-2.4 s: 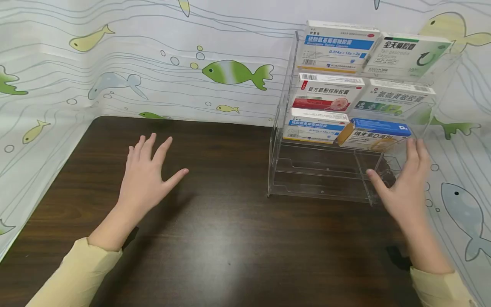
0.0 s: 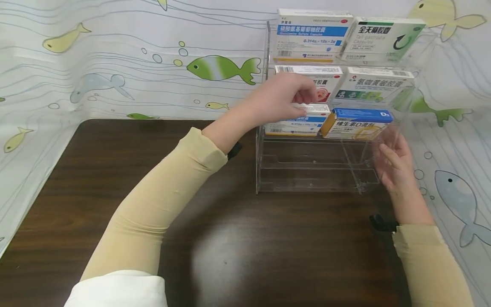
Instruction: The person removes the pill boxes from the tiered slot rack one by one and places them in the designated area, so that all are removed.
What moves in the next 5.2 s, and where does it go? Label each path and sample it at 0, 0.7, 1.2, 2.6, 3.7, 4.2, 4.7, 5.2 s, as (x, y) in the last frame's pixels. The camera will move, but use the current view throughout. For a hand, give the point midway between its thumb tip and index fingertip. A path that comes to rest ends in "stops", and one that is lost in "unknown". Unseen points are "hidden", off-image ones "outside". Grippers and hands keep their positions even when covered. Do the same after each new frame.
blue and white glucosamine pill box: (298, 122) (298, 122) (299, 121) (282, 83) (182, 138) (170, 149) (171, 147) (171, 144)
left hand: (308, 107) (309, 107) (310, 105) (290, 61) (184, 123) (171, 134) (172, 132) (171, 129)

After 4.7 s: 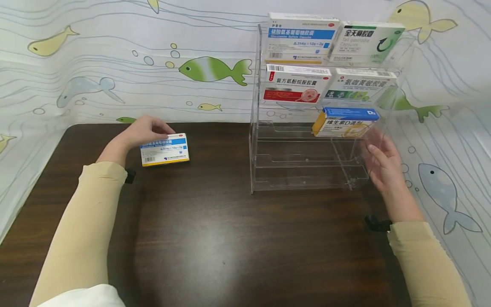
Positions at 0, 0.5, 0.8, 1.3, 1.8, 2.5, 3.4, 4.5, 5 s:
left hand: (164, 134) (163, 132) (162, 133) (161, 131) (161, 133) (167, 125) (191, 100) (295, 104) (318, 111)

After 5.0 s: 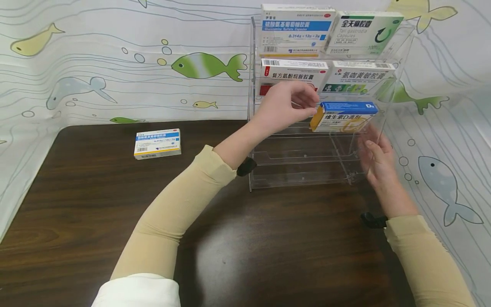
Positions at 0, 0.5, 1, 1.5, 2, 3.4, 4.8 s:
yellow, white and blue vitamin D box: (344, 118) (344, 118) (345, 117) (346, 116) (346, 116) (355, 95) (202, 108)
left hand: (315, 106) (324, 105) (326, 106) (327, 108) (327, 108) (325, 77) (166, 92)

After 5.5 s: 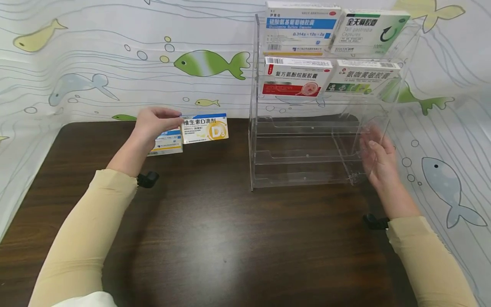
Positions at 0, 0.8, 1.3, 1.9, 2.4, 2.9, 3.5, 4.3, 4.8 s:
yellow, white and blue vitamin D box: (205, 129) (206, 133) (207, 133) (204, 134) (205, 133) (204, 137) stops
left hand: (177, 116) (179, 122) (181, 122) (180, 124) (187, 128) (186, 131) (186, 132) (184, 110) (204, 92)

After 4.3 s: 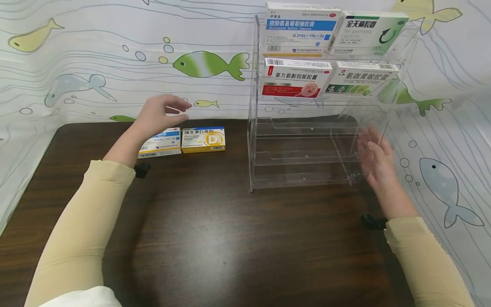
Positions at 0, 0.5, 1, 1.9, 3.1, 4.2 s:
red and white pill box: (297, 78) (297, 78) (297, 78) (297, 78) (296, 80) (306, 61)
left hand: (183, 111) (203, 94) (241, 69) (282, 41) (302, 63) (311, 43)

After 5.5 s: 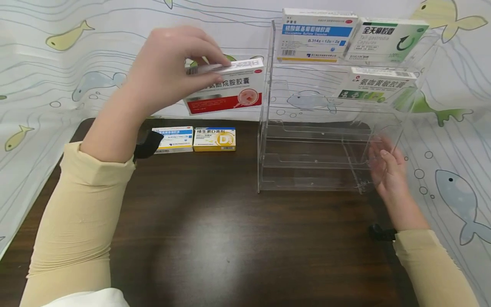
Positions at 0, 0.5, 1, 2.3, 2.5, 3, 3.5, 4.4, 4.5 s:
red and white pill box: (223, 87) (183, 117) (167, 150) (166, 171) stops
left hand: (219, 67) (173, 101) (160, 137) (164, 160) (164, 161) (164, 158) (163, 156) (179, 123) (183, 118)

